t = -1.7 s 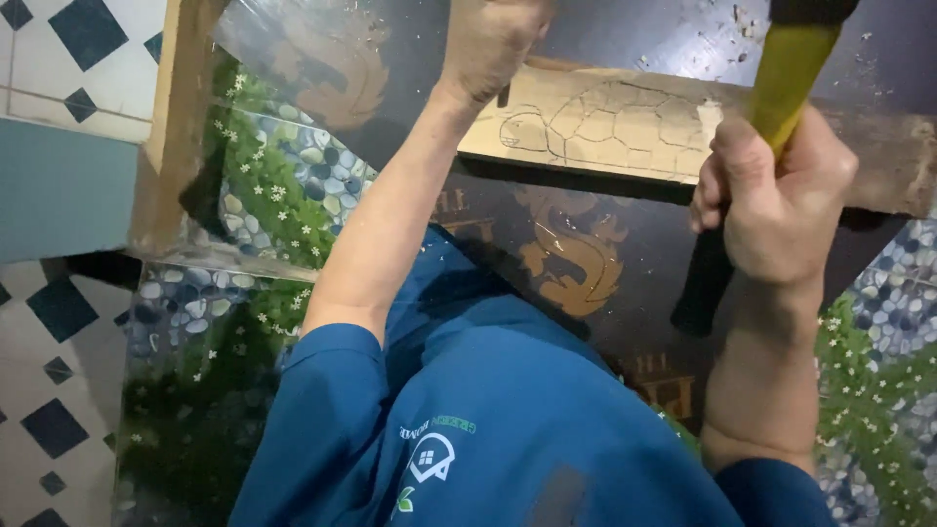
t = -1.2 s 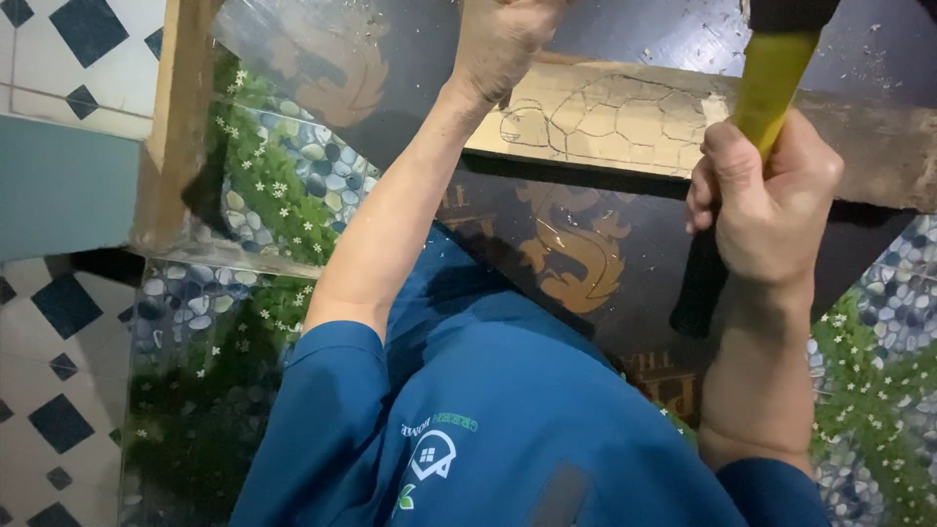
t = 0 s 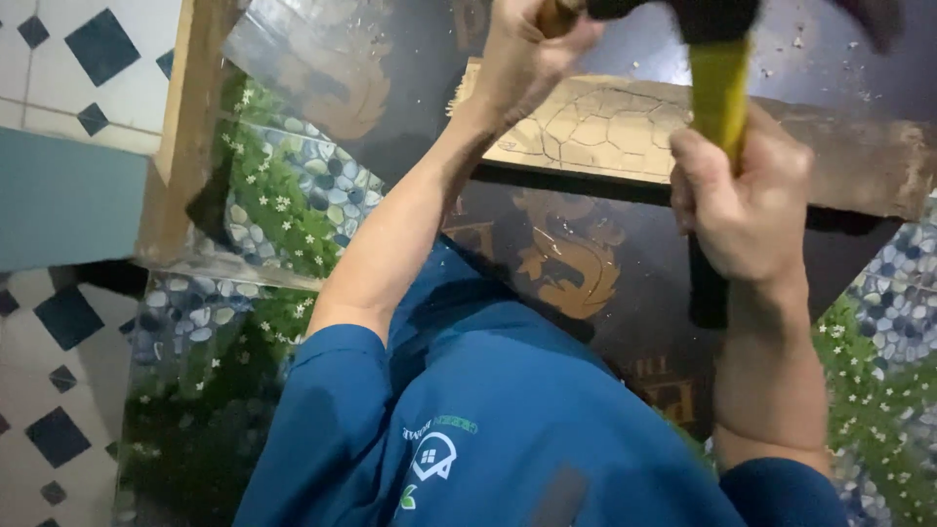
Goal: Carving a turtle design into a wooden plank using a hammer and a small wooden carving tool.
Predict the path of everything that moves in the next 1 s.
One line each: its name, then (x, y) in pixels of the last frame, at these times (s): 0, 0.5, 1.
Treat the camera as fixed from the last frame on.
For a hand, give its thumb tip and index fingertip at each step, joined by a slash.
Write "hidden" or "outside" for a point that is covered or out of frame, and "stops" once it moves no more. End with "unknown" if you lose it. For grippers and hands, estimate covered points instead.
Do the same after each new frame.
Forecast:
yellow and black claw hammer: (717, 110) (747, 115) (751, 112)
small wooden-handled carving tool: (555, 19) (509, 20) (556, 25)
left hand: (613, 28)/(605, 25) outside/(541, 32) (602, 24)/(598, 37)
right hand: (688, 128)/(686, 160) (704, 134)/(709, 172) (710, 130)/(705, 163)

